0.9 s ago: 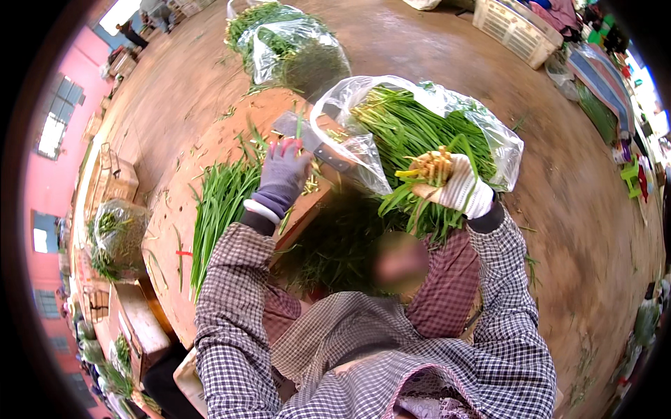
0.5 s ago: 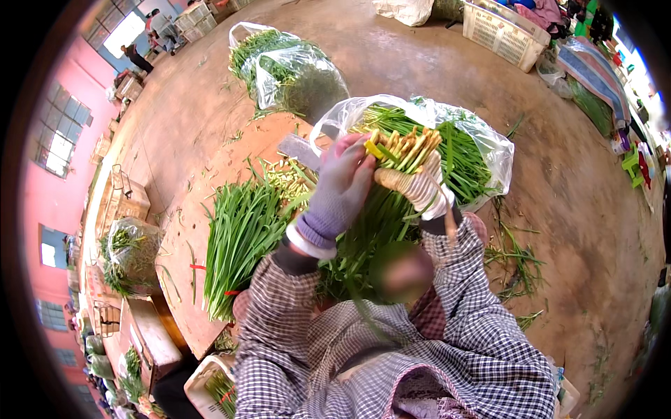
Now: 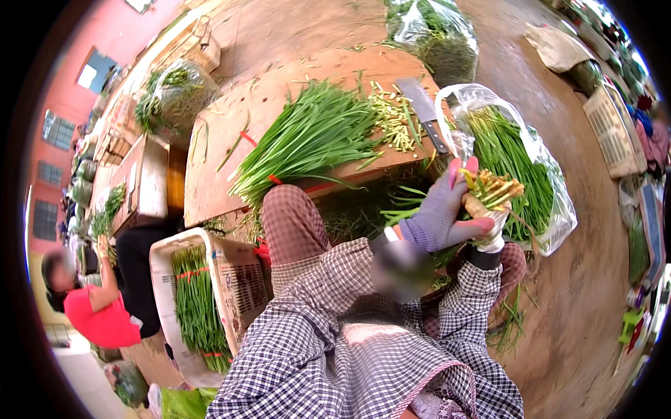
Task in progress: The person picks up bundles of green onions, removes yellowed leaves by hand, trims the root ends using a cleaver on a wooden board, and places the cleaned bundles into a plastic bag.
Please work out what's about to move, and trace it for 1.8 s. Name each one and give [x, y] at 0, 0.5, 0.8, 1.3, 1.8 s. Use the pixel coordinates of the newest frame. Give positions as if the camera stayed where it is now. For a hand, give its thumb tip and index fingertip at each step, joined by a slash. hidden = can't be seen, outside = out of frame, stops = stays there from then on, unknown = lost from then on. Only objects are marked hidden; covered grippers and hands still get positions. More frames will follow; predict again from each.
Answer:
bunch of green onions: [474, 201] [433, 183] [374, 158] [362, 137] [369, 142]
left hand: [483, 224]/[473, 164] [437, 230]/[430, 185] [376, 181]/[373, 162] [353, 160]/[343, 122] [361, 165]/[360, 124]
right hand: [458, 195]/[467, 178] [431, 166]/[431, 155] [426, 144]/[431, 127] [427, 139]/[438, 128] [439, 142]/[440, 121]

